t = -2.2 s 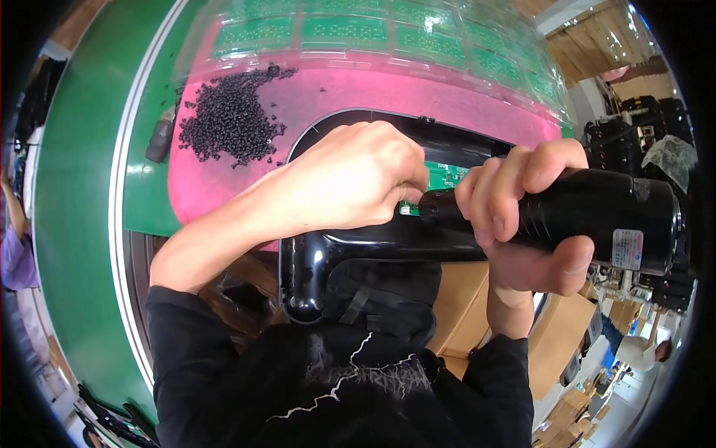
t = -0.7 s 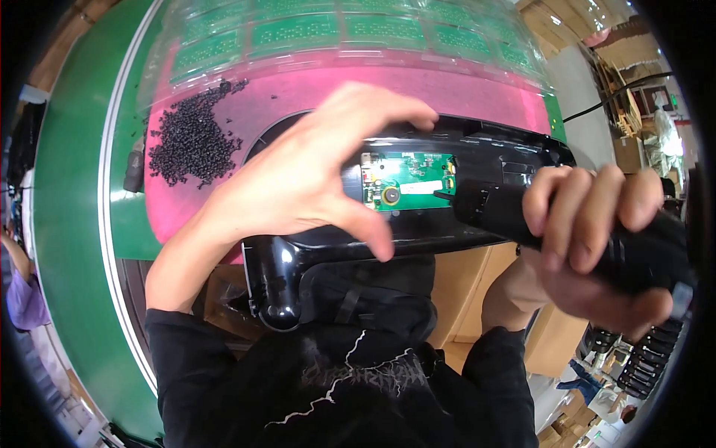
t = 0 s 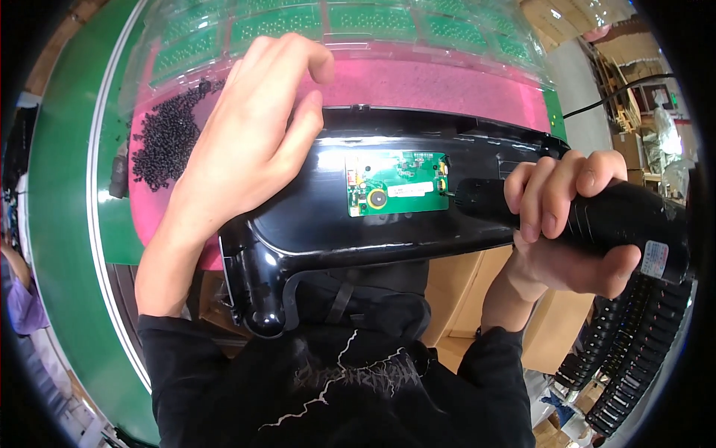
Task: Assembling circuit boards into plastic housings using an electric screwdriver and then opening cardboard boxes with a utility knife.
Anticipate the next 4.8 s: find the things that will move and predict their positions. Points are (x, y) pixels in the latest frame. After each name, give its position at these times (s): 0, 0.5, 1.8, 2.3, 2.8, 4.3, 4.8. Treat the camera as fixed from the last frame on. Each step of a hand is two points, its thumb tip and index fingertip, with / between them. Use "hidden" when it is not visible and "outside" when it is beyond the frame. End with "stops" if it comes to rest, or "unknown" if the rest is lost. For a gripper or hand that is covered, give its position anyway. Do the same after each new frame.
black electric screwdriver: (571, 213) (564, 199) (482, 66) stops
black plastic housing: (392, 196) (387, 201) hidden hidden hidden (83, 318) (83, 318)
black plastic housing: hidden hidden (508, 277) (486, 275) (486, 281) (390, 192) (349, 169)
left hand: (313, 97)/(323, 75) (316, 127)/(314, 108) (622, 193)/(638, 167) unknown
right hand: (637, 289)/(592, 178) (622, 260)/(554, 160) (510, 308)/(524, 314) (502, 297)/(510, 306) (486, 289)/(484, 293) outside outside

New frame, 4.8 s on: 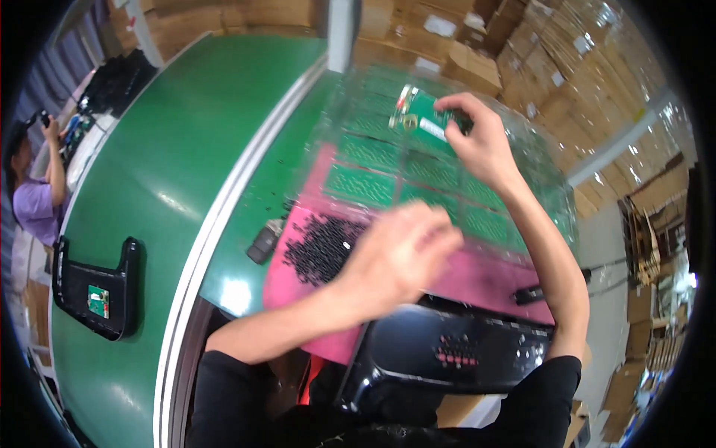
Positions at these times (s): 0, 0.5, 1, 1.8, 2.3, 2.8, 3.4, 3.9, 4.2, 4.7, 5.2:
black electric screwdriver: (543, 290) (543, 290) (543, 290) (543, 290) (543, 290) (533, 256) (513, 270) (509, 301) (497, 300) (502, 289) (525, 298)
green circuit board: (425, 119) (469, 303) (418, 344) (419, 321) (431, 311) stops
left hand: (438, 265)/(449, 236) (443, 327)/(483, 280) (393, 348)/(420, 316) (387, 327)/(411, 294) (393, 255)/(393, 240) (315, 217)/(321, 208) (438, 281)/(445, 272) (426, 267)/(431, 263) (420, 274)/(428, 261) (356, 267)/(357, 265) (360, 272)/(360, 270)
right hand: (453, 123)/(443, 106) (522, 321)/(530, 312) (448, 381)/(469, 340) (452, 346)/(466, 312) (515, 317)/(535, 290) (564, 233)/(561, 231) (567, 255)/(542, 234) (582, 317)/(565, 283) (564, 333)/(555, 285) (561, 310)/(543, 261) (563, 304)/(537, 270)

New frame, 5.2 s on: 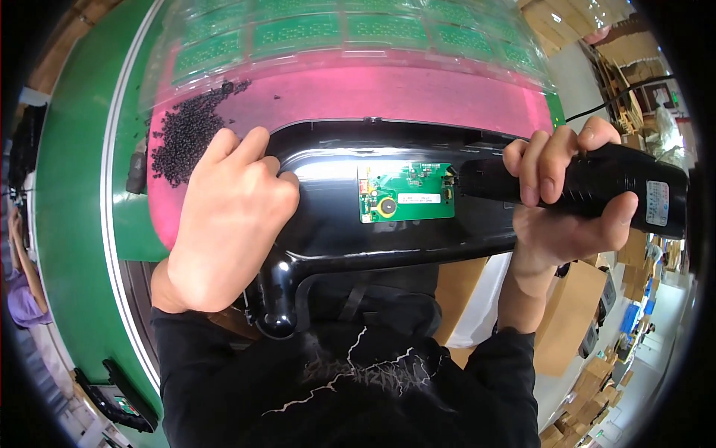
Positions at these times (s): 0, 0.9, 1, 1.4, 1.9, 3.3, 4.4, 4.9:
black electric screwdriver: (571, 185) (542, 153) (547, 154) (523, 253) (492, 285) (437, 363) outside (500, 443)
left hand: (267, 204)/(264, 202) (356, 219)/(362, 203) (357, 218)/(363, 198) (379, 221)/(371, 194) (357, 200)/(370, 182) (359, 211)/(361, 193) (349, 209)/(343, 189) (368, 218)/(378, 197)
right hand: (643, 213)/(586, 132) (606, 178)/(529, 127) (603, 174)/(525, 104) (648, 370)/(661, 244) (642, 397)/(668, 243) (622, 421)/(641, 253) outside/(497, 232) unknown

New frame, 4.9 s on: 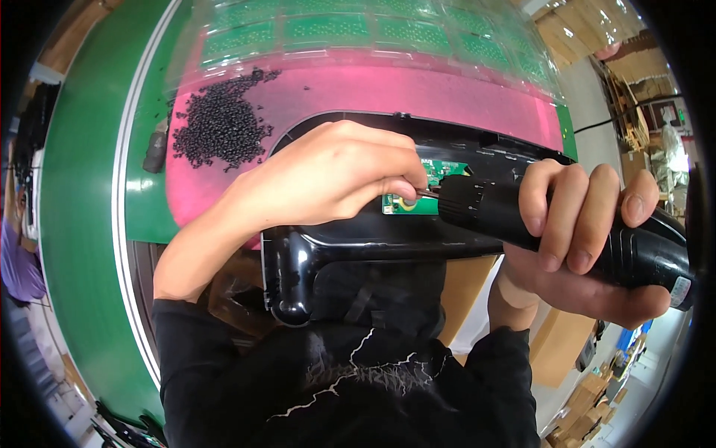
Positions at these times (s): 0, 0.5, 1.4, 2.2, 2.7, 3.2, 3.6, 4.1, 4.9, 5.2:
black electric screwdriver: (559, 226) (582, 225) (549, 225) (548, 218) (558, 131) (537, 98) stops
black plastic housing: (408, 218) (408, 218) (408, 218) (400, 204) (412, 222) (77, 181) (61, 229) (84, 341) stops
green circuit board: (425, 188) (425, 188) (425, 188) (425, 188) (424, 216) (93, 231) (61, 248) (87, 350) stops
clear plastic tray: (364, 28) (364, 28) (364, 28) (364, 28) (364, 28) (364, 28) outside outside outside outside
left hand: (405, 198)/(414, 180) (378, 212)/(416, 157) (401, 128)/(388, 53) (358, 132)/(362, 113) (364, 161)/(349, 150) (97, 306)/(74, 281) (67, 281)/(69, 260) (75, 266)/(70, 257) (502, 186)/(498, 158) (495, 194)/(538, 165)
right hand: (650, 337)/(637, 208) (631, 292)/(592, 191) (627, 308)/(564, 188) (485, 249)/(506, 153) (619, 147)/(591, 123) (635, 149)/(649, 121) (477, 69)/(482, 43) unknown

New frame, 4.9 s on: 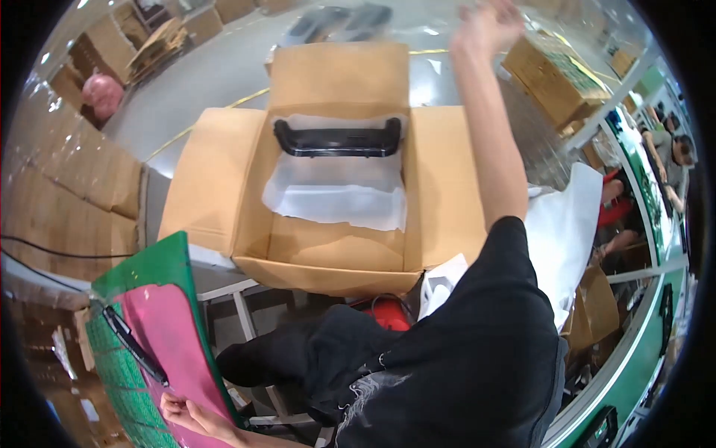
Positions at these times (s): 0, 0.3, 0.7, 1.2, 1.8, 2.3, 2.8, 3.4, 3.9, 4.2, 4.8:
black plastic housing: (338, 140) (338, 140) (338, 140) (338, 140) (338, 140) (332, 145) (329, 157) (308, 164) (221, 386) (211, 400) (211, 408)
clear plastic tray: (503, 78) (542, 90) (526, 113) (519, 133) (515, 131) hidden hidden hidden hidden hidden hidden
left hand: (184, 406)/(176, 405) (201, 350)/(162, 341) (195, 375)/(166, 334) (189, 379)/(163, 337) (186, 385)/(162, 347) (203, 373)/(174, 333) (209, 356)/(176, 333) (235, 329)/(196, 322) (210, 433)/(201, 432) (204, 443)/(197, 443) (193, 445)/(189, 447)
right hand: (497, 4)/(508, 10) (567, 86)/(577, 90) (555, 129)/(558, 122) (548, 150)/(548, 147) (534, 130)/(541, 123) (375, 145)/(373, 129) (370, 150)/(369, 147) (337, 183)/(332, 186) (266, 406)/(267, 407) (160, 422)/(145, 427) (149, 413)/(141, 414)

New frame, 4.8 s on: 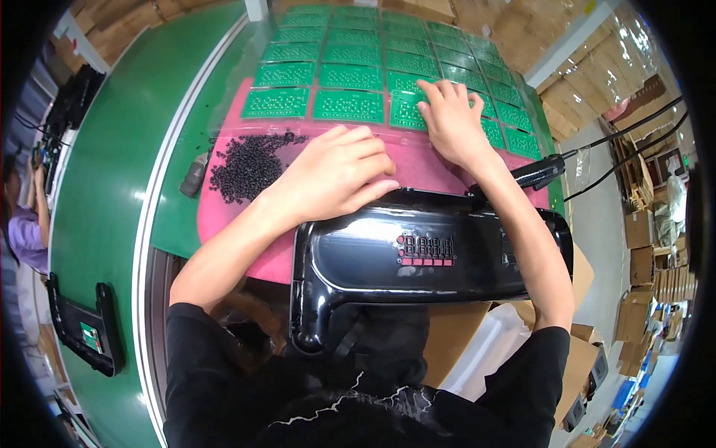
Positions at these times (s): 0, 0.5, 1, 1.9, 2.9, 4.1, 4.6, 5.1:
black electric screwdriver: (524, 177) (524, 177) (524, 177) (524, 177) (524, 177) (511, 151) (511, 215) (514, 267)
green circuit board: (416, 112) (473, 211) (425, 268) (419, 249) stops
left hand: (389, 187)/(385, 172) (400, 268)/(434, 175) (377, 276)/(430, 225) (373, 266)/(403, 217) (368, 266)/(398, 217) (290, 160)/(290, 152) (403, 215)/(411, 206) (396, 232)/(403, 221)
right hand: (427, 107)/(426, 89) (470, 206)/(460, 162) (465, 275)/(475, 254) (457, 271)/(466, 228) (452, 317)/(465, 273) (529, 125)/(522, 127) (617, 213)/(575, 175) (593, 363)/(593, 278)

